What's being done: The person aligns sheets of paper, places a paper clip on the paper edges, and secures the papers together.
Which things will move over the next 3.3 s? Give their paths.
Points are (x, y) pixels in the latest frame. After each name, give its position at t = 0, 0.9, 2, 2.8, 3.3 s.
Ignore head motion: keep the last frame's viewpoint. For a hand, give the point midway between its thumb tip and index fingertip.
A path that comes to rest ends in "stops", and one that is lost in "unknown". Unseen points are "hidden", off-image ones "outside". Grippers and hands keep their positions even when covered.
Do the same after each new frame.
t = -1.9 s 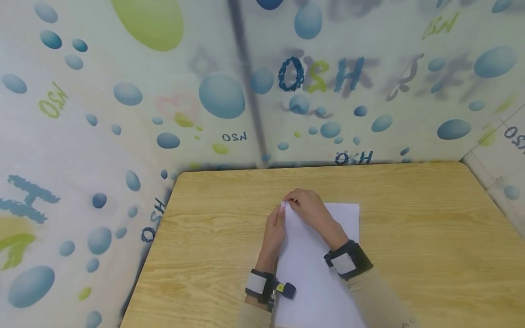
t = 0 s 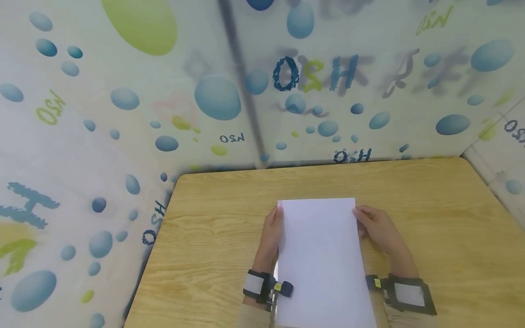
left hand: (280, 206) (279, 208) (277, 222) stops

